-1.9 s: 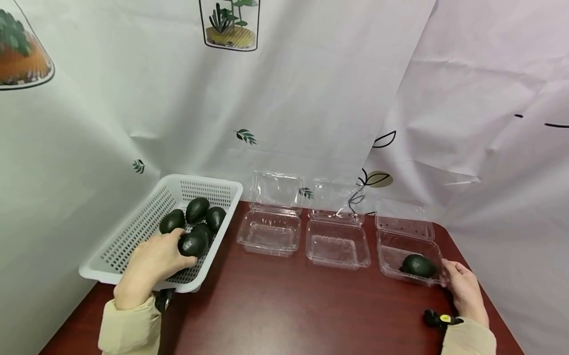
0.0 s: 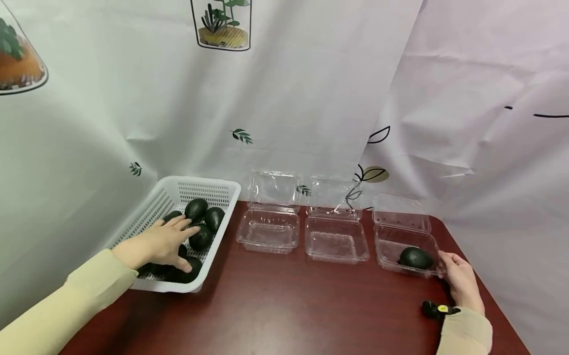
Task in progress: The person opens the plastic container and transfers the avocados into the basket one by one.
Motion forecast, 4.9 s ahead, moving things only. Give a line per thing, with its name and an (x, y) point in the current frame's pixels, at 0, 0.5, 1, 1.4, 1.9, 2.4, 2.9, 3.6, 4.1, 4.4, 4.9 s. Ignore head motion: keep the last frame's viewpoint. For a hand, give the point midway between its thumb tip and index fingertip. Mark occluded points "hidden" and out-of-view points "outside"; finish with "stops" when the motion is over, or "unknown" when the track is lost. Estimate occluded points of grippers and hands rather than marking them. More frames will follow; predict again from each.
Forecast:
dark green avocado: (415, 258) (415, 258) (415, 258) (415, 258) (415, 258) (415, 258) (418, 256) (413, 252) (408, 244) (373, 230) (303, 196)
left hand: (189, 251) (216, 229) (271, 222) (332, 227) (374, 239) (406, 247) (419, 264) (410, 263) (400, 252) (365, 236) (294, 206)

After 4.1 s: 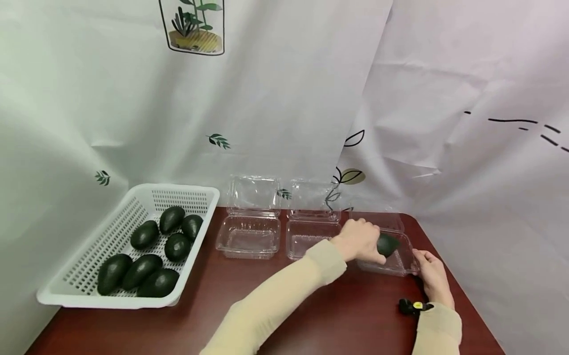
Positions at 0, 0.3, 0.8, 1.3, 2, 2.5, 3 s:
dark green avocado: (383, 244) (350, 231) (282, 201) (216, 192) (150, 204) (152, 223) hidden
left hand: (377, 252) (343, 238) (273, 211) (205, 202) (141, 212) (140, 229) unknown

